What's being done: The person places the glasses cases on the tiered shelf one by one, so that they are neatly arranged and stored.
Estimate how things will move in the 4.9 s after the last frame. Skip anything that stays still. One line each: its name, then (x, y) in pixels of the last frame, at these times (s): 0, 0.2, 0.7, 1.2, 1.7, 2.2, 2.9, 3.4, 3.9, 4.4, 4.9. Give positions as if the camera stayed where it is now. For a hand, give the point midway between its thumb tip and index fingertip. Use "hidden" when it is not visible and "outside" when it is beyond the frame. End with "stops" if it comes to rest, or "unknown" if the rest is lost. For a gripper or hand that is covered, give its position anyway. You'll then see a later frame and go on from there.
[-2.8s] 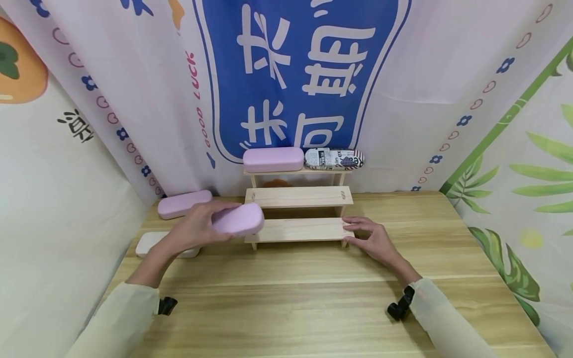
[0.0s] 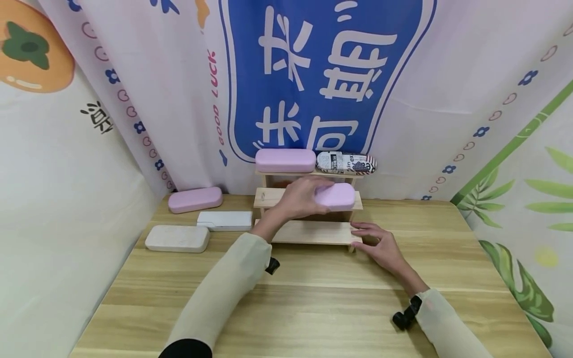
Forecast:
pink glasses case: (329, 196) (332, 197) (344, 194) stops
left hand: (324, 196) (327, 197) (338, 195) (342, 195) (344, 195) (346, 195) (347, 194) (347, 195) (337, 194) (326, 200) (313, 205)

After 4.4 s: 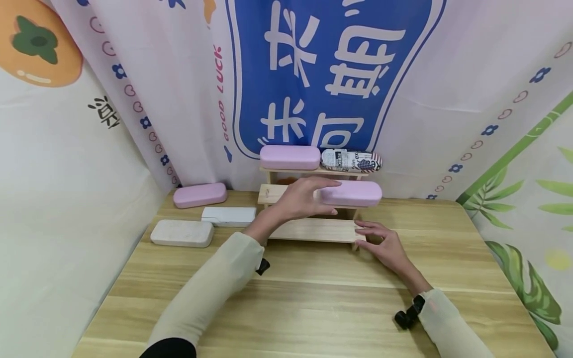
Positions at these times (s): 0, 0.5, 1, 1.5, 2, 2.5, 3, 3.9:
left hand: (330, 198) (317, 203) (301, 205) (275, 201) (254, 203) (238, 206) (220, 208) (200, 219)

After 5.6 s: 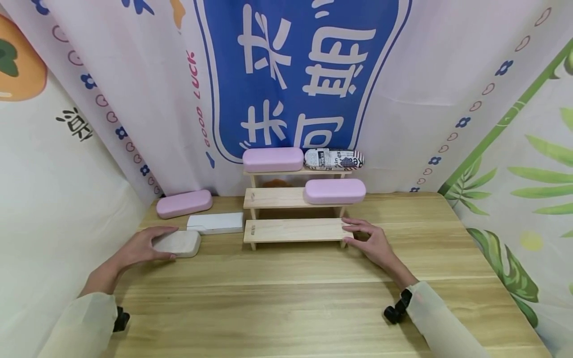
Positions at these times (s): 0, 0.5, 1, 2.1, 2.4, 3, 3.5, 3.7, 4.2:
off-white rounded glasses case: (170, 243) (170, 243) (170, 245) (179, 235) (183, 234) (195, 229) (208, 222) (215, 219) (230, 210)
left hand: (171, 242) (170, 242) (170, 244) (176, 234) (180, 232) (192, 226) (203, 220) (209, 218) (226, 210)

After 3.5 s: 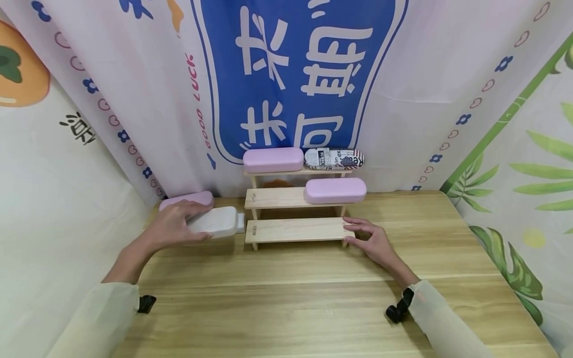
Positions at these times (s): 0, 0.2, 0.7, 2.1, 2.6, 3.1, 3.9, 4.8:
off-white rounded glasses case: (209, 223) (216, 219) (230, 211) (257, 197) (263, 197) (268, 194) (271, 194) (276, 193)
left hand: (205, 221) (210, 219) (226, 210) (254, 198) (261, 196) (267, 195) (271, 194) (277, 193)

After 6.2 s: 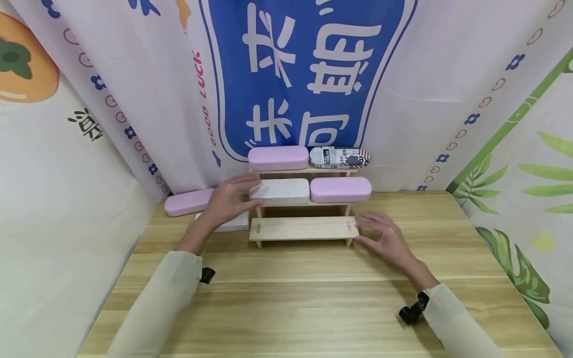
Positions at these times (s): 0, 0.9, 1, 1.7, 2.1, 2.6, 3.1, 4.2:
left hand: (255, 193) (211, 207) (209, 208) (211, 213) (216, 217) (218, 219) (218, 220) (210, 225)

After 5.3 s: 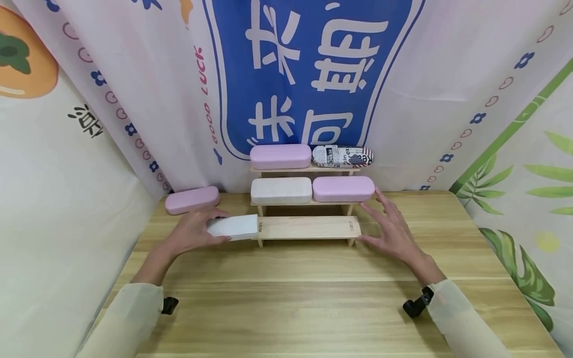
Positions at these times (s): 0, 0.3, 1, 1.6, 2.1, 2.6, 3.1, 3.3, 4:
white rectangular glasses case: (232, 228) (240, 229) (262, 226) (285, 226) (304, 226) (315, 224) (324, 224) (327, 223) (336, 224)
left hand: (222, 229) (230, 230) (252, 228) (275, 227) (292, 226) (303, 224) (311, 224) (315, 223) (324, 223)

